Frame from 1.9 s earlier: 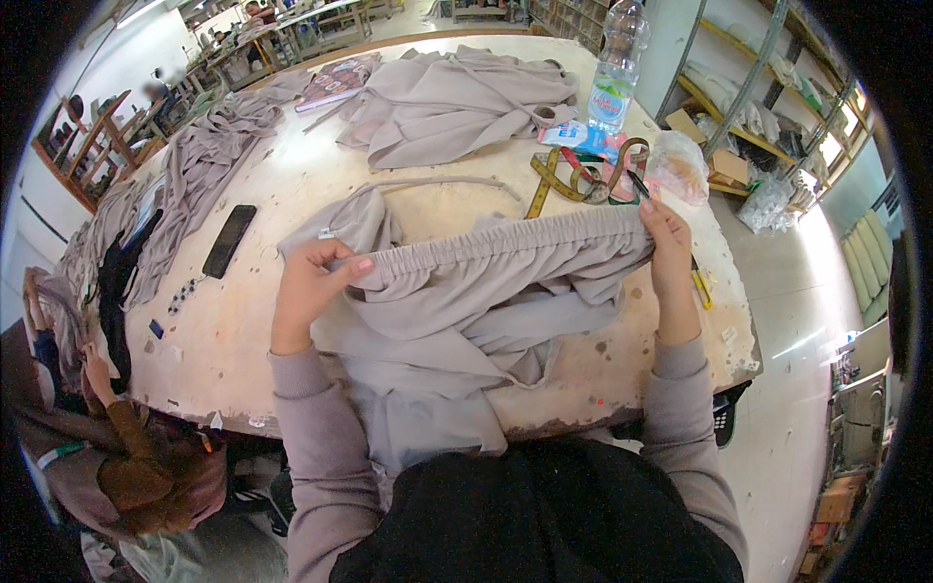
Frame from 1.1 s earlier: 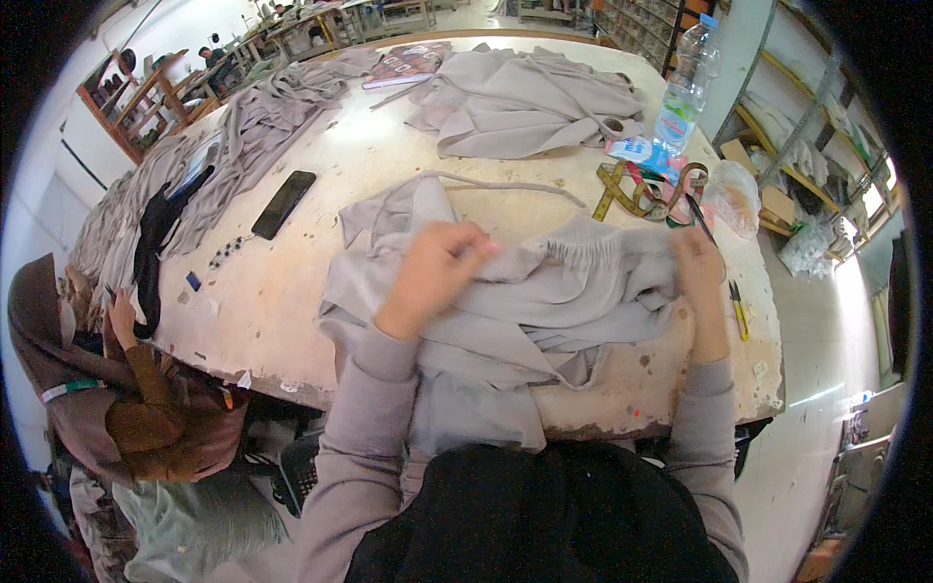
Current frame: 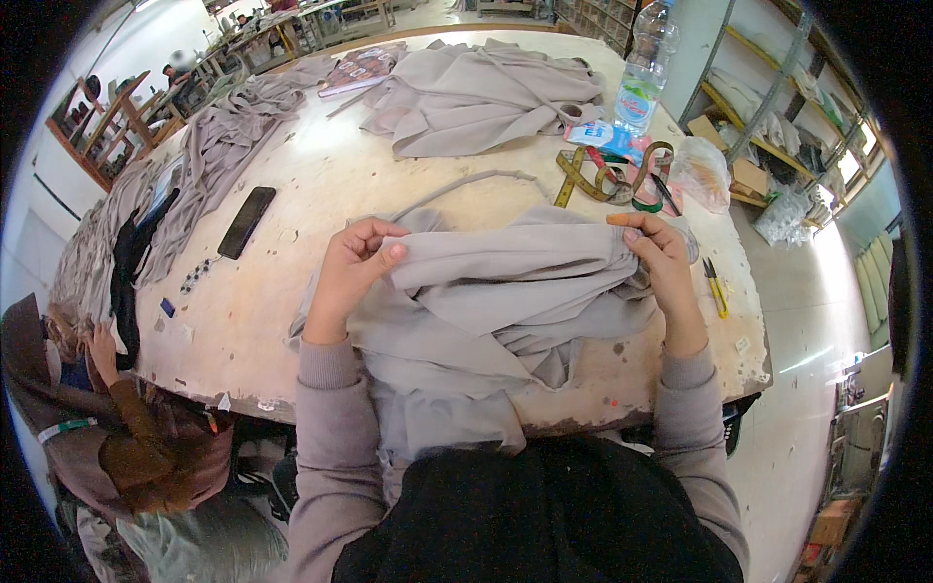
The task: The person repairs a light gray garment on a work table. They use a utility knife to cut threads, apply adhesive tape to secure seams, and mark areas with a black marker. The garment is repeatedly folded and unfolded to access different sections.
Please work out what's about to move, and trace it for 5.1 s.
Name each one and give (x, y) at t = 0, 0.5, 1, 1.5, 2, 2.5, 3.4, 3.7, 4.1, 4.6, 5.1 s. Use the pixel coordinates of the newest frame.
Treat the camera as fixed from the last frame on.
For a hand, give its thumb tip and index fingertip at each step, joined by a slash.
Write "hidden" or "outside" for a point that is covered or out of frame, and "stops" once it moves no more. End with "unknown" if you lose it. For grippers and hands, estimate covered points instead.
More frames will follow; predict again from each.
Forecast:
light gray garment: (481, 306) (472, 308) (481, 308) (480, 308) (479, 308) (431, 292) (488, 312) (488, 309) (477, 312) (486, 311) (510, 303)
left hand: (404, 245)/(403, 239) (411, 240)/(417, 220) (403, 220)/(412, 213) (384, 213)/(358, 189) (388, 219)/(380, 195) (554, 346)/(555, 306) (455, 297)/(418, 296) (431, 284)/(415, 279) (411, 251)/(406, 247) (389, 246)/(383, 208) (484, 313)/(475, 295)
right hand: (620, 235)/(606, 222) (622, 229)/(622, 234) (621, 223)/(611, 236) (627, 220)/(619, 241) (625, 223)/(618, 244) (567, 306)/(572, 308) (632, 234)/(617, 250) (638, 226)/(628, 244) (640, 230)/(640, 246) (639, 231)/(623, 245) (545, 292)/(553, 280)

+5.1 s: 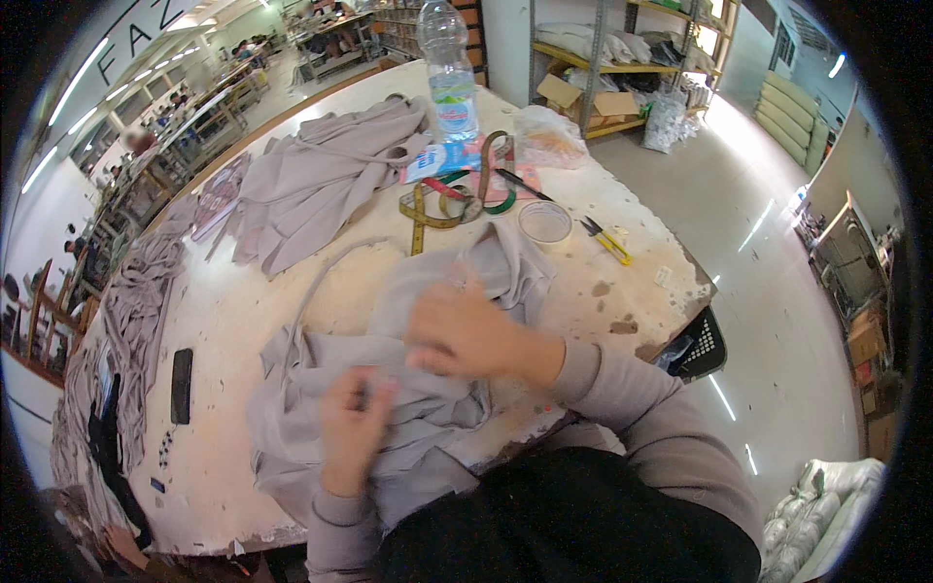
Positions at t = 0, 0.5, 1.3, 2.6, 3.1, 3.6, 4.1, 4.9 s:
light gray garment: (401, 372) (385, 378) (357, 376) (338, 388) (330, 401) (328, 398) (338, 380) (341, 383)
yellow-handled thread snips: (606, 242) (591, 227) (495, 227) (426, 330) (417, 343) (422, 339) (413, 380) (431, 388)
left hand: (385, 389)/(373, 376) (356, 366)/(350, 352) (412, 389)/(405, 353) (415, 389)/(410, 384) (419, 405)/(411, 400) (396, 386)/(388, 383) stops
right hand: (421, 350)/(426, 333) (596, 234)/(603, 220) (459, 240)/(461, 223) (408, 339)/(385, 316) (411, 366)/(377, 302) (414, 346)/(402, 332) (404, 398)/(411, 383) (439, 306)/(430, 320)

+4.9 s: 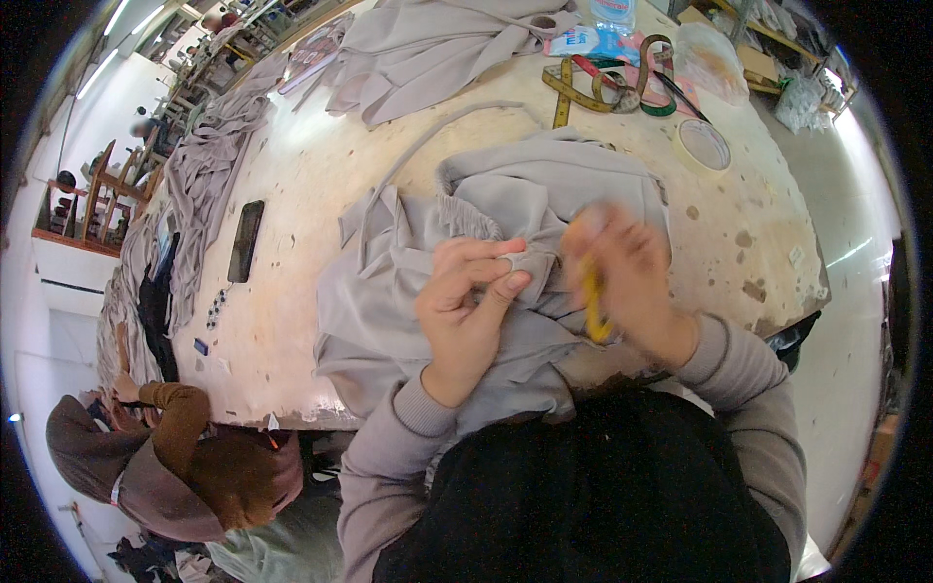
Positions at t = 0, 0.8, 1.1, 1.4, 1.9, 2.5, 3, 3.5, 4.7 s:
light gray garment: (452, 255) (449, 257) (447, 266) (442, 268) (439, 270) (441, 271) (440, 273) (441, 274) (426, 293)
yellow-handled thread snips: (593, 291) (591, 253) (605, 261) (597, 217) (569, 252) (572, 254) (576, 250) (573, 253) (760, 196)
left hand: (523, 275)/(514, 269) (534, 272)/(533, 268) (522, 260)/(519, 253) (510, 259)/(511, 254) (510, 261)/(511, 259) (518, 266)/(519, 263) (513, 262)/(513, 259) (515, 264)/(516, 266) (537, 280)/(529, 262)
right hand: (612, 191)/(593, 205) (548, 268)/(562, 243) (564, 248)/(555, 254) (574, 221)/(579, 197) (554, 268)/(574, 245) (554, 274)/(568, 249) (560, 270)/(582, 246) (555, 268)/(564, 247) (683, 98)/(685, 62)

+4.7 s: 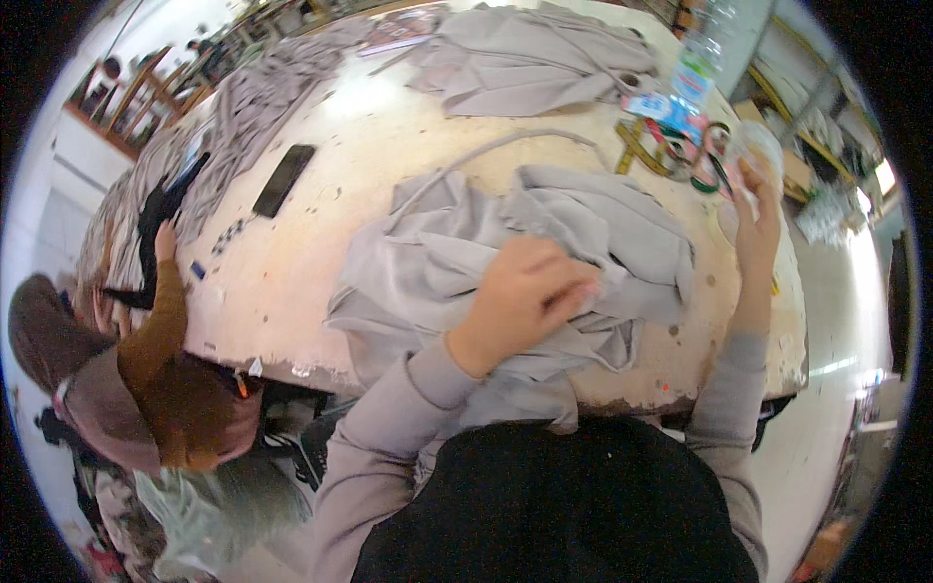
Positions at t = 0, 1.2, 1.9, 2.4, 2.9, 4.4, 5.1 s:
light gray garment: (481, 277) (538, 267) (578, 263) (580, 265) (537, 275) (531, 256) (531, 256)
roll of masking tape: (730, 222) (730, 222) (730, 222) (730, 222) (730, 222) (618, 323) (614, 325)
left hand: (583, 294)/(583, 276) (575, 284)/(570, 237) (569, 285)/(553, 284) (458, 221)/(447, 203) (593, 304)/(583, 267) (594, 339)/(595, 342) (577, 331)/(605, 348)
right hand: (732, 183)/(741, 155) (667, 231)/(665, 214) (670, 236)/(671, 249) (749, 202)/(736, 198) (621, 260)/(623, 248) (643, 290)/(644, 308) (633, 293)/(637, 307)

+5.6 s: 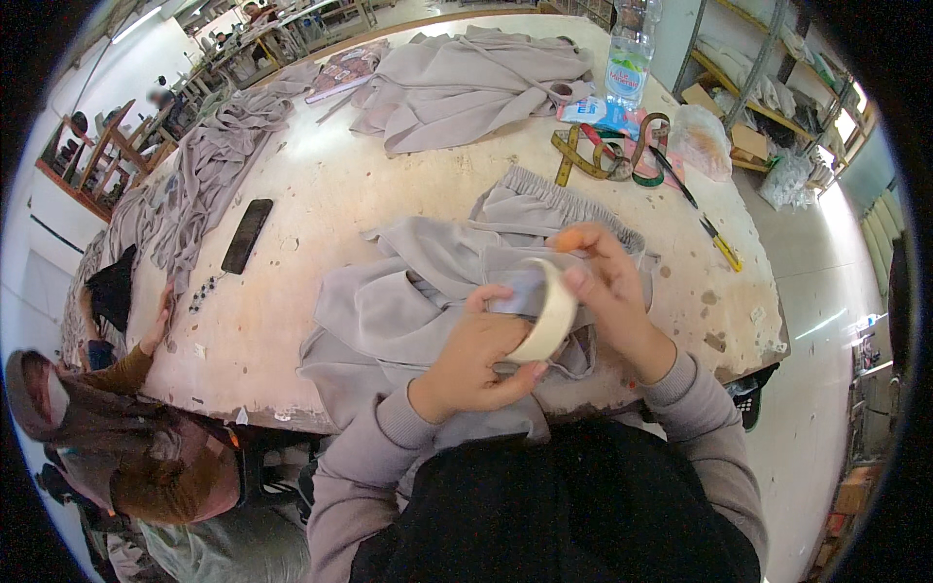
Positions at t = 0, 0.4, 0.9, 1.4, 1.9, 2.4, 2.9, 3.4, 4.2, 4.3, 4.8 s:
light gray garment: (445, 299) (445, 299) (445, 299) (445, 299) (445, 299) (445, 299) (485, 303) (480, 299) (498, 283) (502, 283) (501, 301)
roll of masking tape: (536, 310) (494, 286) (500, 286) (523, 307) (491, 275) (551, 336) (666, 198) (693, 243) stops
left hand: (534, 366)/(537, 350) (519, 342)/(518, 330) (527, 335)/(526, 323) (536, 354)/(534, 346) (501, 317)/(484, 319) (507, 335)/(505, 327) (490, 286)/(473, 279) (506, 288)/(511, 280) (511, 330)/(509, 330) (515, 345)/(512, 342) (478, 281)/(466, 293)
right hand: (574, 269)/(574, 262) (550, 310)/(544, 264) (547, 310)/(547, 256) (545, 302)/(550, 262) (541, 312)/(562, 228) (555, 312)/(556, 297) (665, 196)/(675, 173) (530, 294)/(542, 238) (535, 334)/(547, 304) (529, 344)/(535, 316) (565, 280)/(567, 241)

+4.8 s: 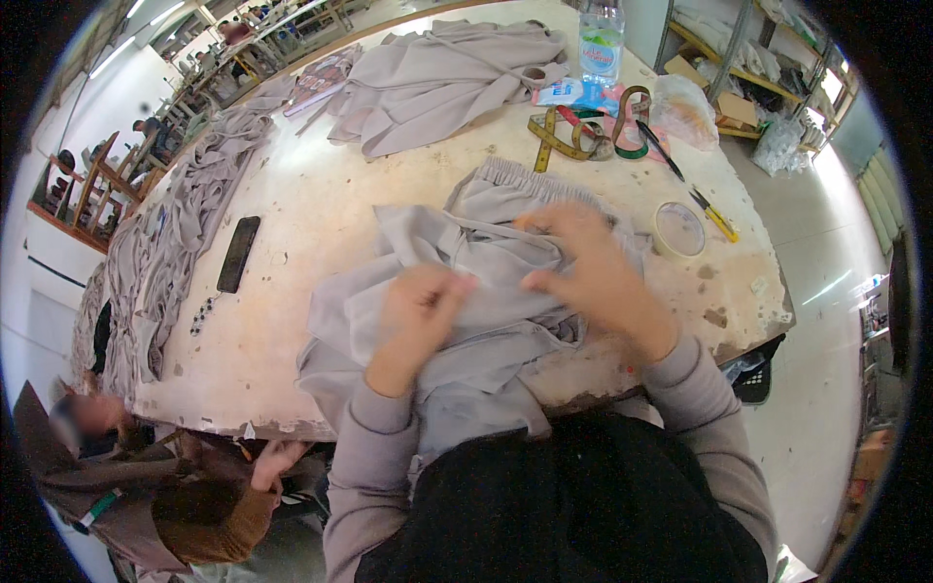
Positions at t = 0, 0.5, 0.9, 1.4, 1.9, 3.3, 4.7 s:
light gray garment: (474, 299) (458, 305) (448, 309) (456, 304) (471, 299) (464, 272) (472, 256)
left hand: (458, 278)/(449, 291) (334, 260)/(349, 271) (391, 254)/(413, 245) (402, 256)/(403, 233) (390, 254)/(393, 237) (378, 318)/(374, 261) (330, 284)/(324, 260)
right hand: (549, 268)/(546, 228) (653, 189)/(664, 166) (490, 221)/(492, 190) (570, 269)/(554, 232) (568, 228)/(563, 235) (580, 223)/(572, 193) (663, 162)/(669, 138)

